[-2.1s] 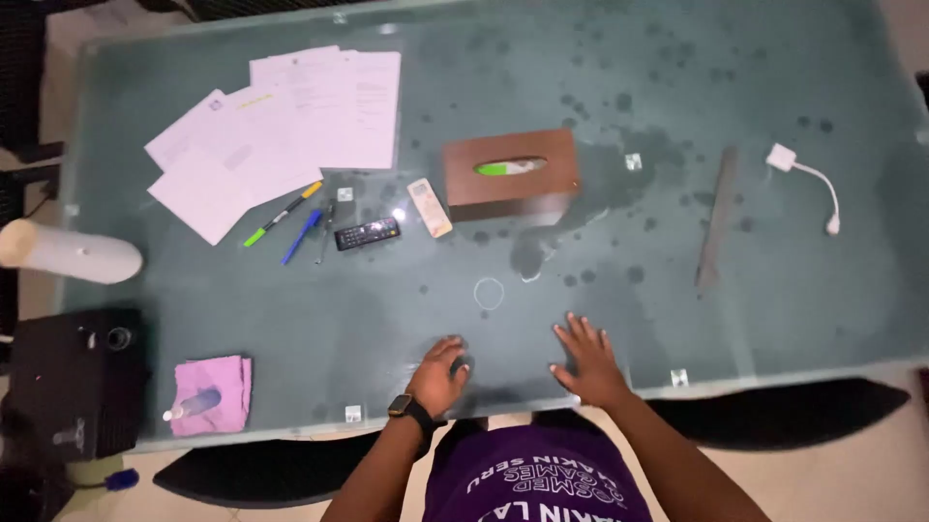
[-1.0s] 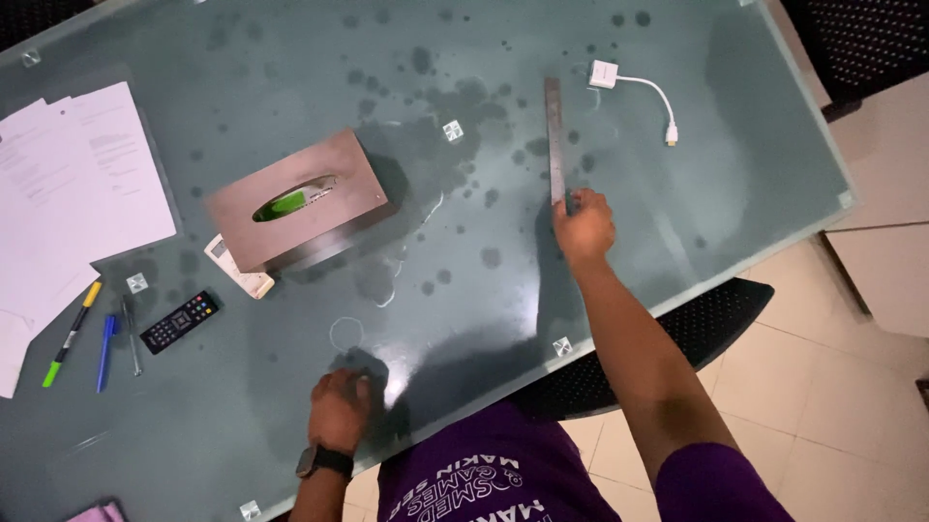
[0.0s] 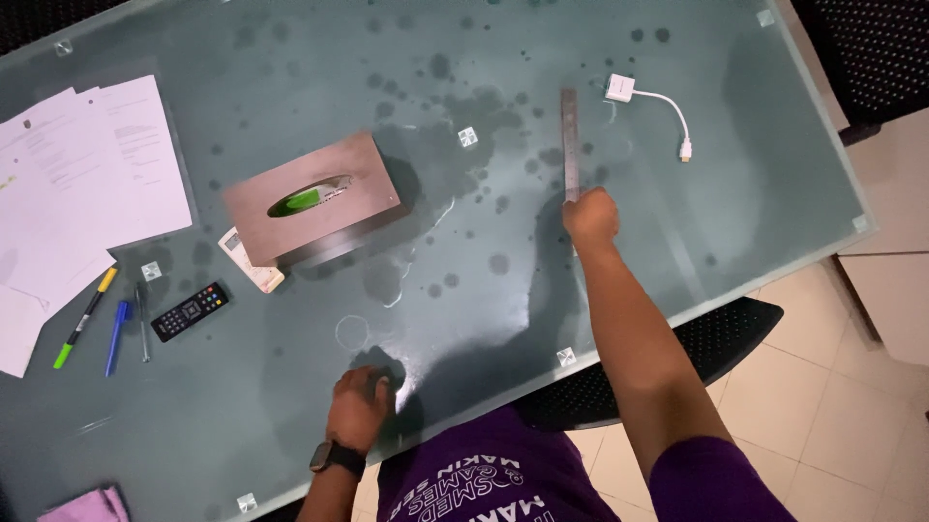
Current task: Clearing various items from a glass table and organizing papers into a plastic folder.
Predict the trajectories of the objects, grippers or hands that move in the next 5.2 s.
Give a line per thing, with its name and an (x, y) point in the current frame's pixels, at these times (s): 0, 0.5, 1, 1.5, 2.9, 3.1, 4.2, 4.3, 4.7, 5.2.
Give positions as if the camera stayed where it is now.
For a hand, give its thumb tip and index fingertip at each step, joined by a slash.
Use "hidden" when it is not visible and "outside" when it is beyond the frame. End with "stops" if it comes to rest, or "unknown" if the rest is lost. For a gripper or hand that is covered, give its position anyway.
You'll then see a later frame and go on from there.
steel ruler: (570, 170) (562, 170) (573, 170) (505, 215) (464, 238) (462, 234) stops
left hand: (382, 384)/(379, 369) (393, 376)/(390, 361) (409, 358)/(404, 347) (443, 315)/(438, 303) (411, 299)/(402, 284) stops
right hand: (567, 202)/(583, 205) (571, 202)/(571, 204) (559, 260)/(574, 236) (460, 315)/(475, 277) (501, 198)/(520, 175) (500, 194)/(516, 177) (489, 201)/(515, 174) (488, 201)/(515, 176) (489, 200)/(514, 177) (497, 199)/(506, 198)

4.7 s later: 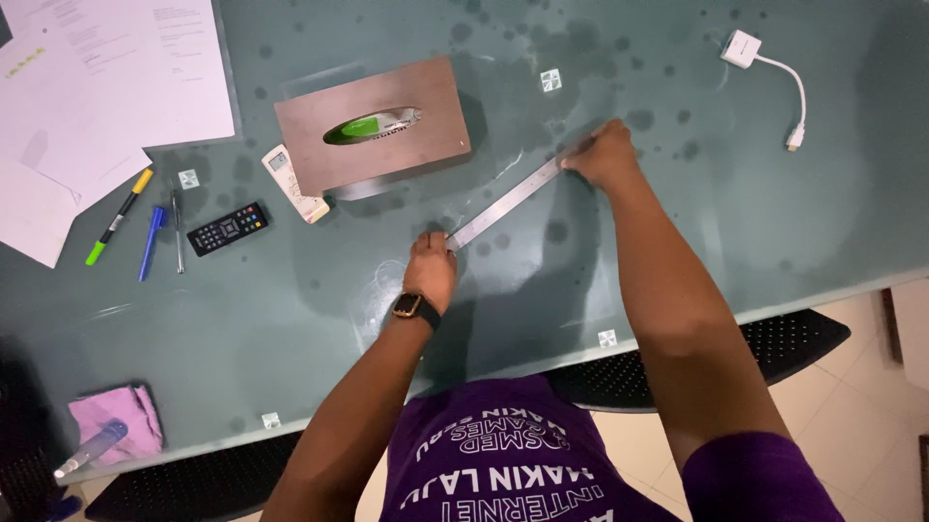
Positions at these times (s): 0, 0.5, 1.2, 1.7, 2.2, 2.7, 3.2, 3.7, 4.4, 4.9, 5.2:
steel ruler: (518, 193) (517, 193) (527, 194) (518, 193) (481, 226) (479, 228) (477, 248) (511, 339) (691, 436) outside outside
white adapter with short cable: (775, 62) (775, 62) (775, 62) (775, 62) (775, 62) (755, 85) (777, 122) (677, 337) (802, 521) outside outside
left hand: (448, 253)/(441, 239) (450, 252)/(443, 234) (475, 241)/(470, 218) (491, 222)/(491, 212) (461, 262)/(464, 261) (464, 265)/(467, 265) (477, 276)/(480, 277) (507, 368)/(512, 361) (678, 468)/(673, 438) outside/(923, 483) outside
right hand: (565, 160)/(597, 138) (571, 160)/(581, 160) (586, 157)/(598, 137) (594, 139)/(605, 128) (748, 91)/(783, 54) (769, 97)/(753, 91) (783, 136)/(772, 128) (668, 354)/(667, 338) outside/(786, 512) outside outside

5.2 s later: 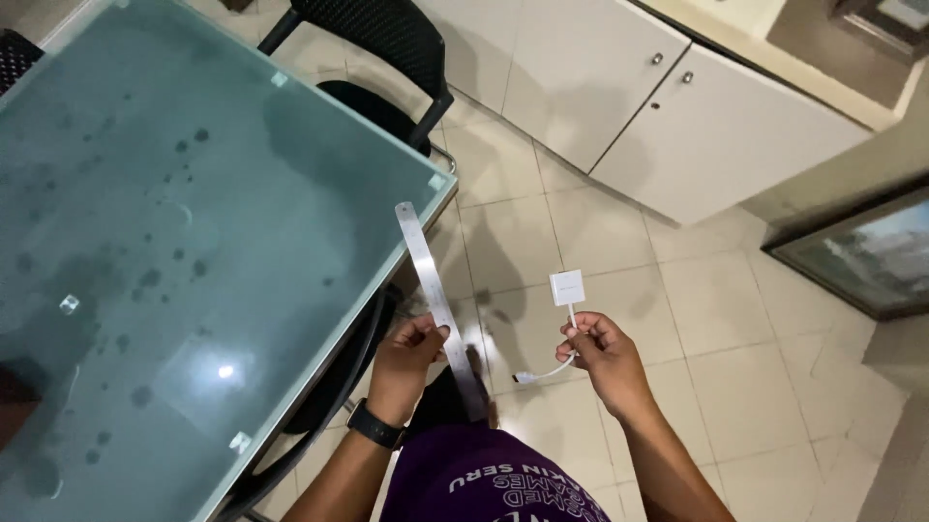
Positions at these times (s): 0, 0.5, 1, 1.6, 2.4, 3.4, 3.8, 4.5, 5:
steel ruler: (440, 309) (466, 103) outside outside outside outside outside outside outside
white adapter with short cable: (572, 319) (598, 104) outside outside outside outside outside outside outside
left hand: (448, 328)/(443, 327) (469, 128)/(469, 129) outside outside outside outside outside outside outside
right hand: (572, 332)/(569, 325) (597, 141)/(594, 143) (586, 0)/(582, 2) outside outside outside outside outside outside

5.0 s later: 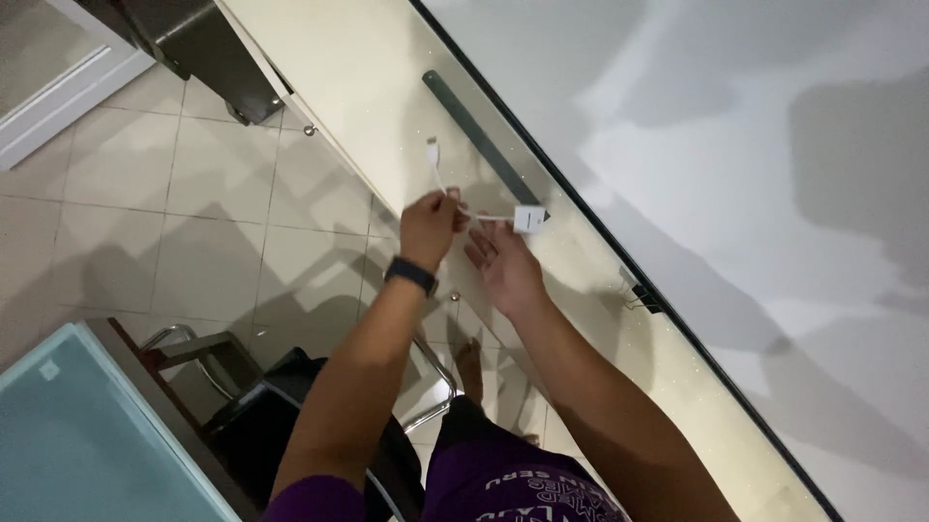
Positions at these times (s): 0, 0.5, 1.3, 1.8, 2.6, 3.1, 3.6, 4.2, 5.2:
white adapter with short cable: (479, 216) (486, 190) (493, 188) (493, 188) hidden hidden hidden hidden hidden
left hand: (456, 192)/(466, 208) (467, 165)/(471, 178) (459, 267)/(444, 258) outside outside outside outside outside outside
right hand: (499, 221)/(489, 214) (505, 212)/(491, 203) (530, 314)/(518, 312) (536, 515)/(526, 500) outside outside outside outside outside

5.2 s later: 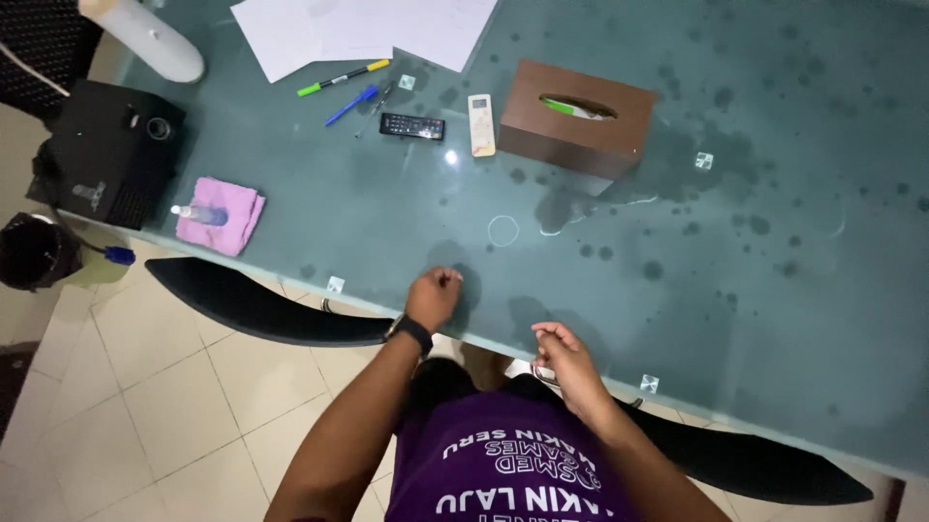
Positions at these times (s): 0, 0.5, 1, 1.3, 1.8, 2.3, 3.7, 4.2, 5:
white AC remote: (480, 125) (480, 125) (483, 125) (483, 125) (476, 155) (500, 212) (555, 258) (575, 278) outside
black TV remote: (412, 126) (412, 126) (412, 126) (412, 126) (412, 126) (412, 126) (422, 139) (457, 209) (779, 504)
left hand: (455, 277)/(452, 279) (469, 190)/(469, 193) (487, 144)/(477, 166) (494, 145)/(482, 164) (475, 176)/(465, 188) (491, 234)/(480, 242) (423, 155)/(422, 127) (470, 212)/(452, 208) (799, 502)/(780, 507)
right hand: (543, 335)/(533, 327) (550, 308)/(543, 305) (559, 314)/(553, 308) (562, 315)/(555, 307) (542, 294)/(536, 289) (495, 231)/(501, 231) (549, 272)/(546, 269) (566, 291)/(567, 286) outside

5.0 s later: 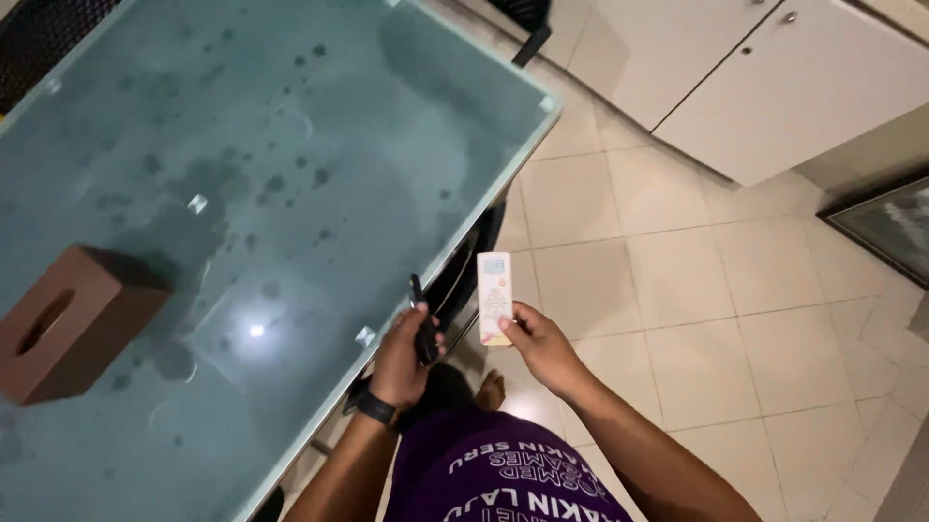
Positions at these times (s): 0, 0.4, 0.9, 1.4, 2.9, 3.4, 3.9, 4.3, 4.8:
white AC remote: (495, 299) (585, 217) (641, 50) outside outside outside outside stops
black TV remote: (422, 319) (523, 241) (586, 63) outside outside outside stops
left hand: (422, 304)/(426, 318) (536, 243)/(529, 240) (609, 53)/(581, 71) outside/(588, 9) outside outside outside outside outside
right hand: (500, 317)/(490, 307) (591, 233)/(575, 226) (644, 58)/(628, 65) outside outside outside outside outside outside

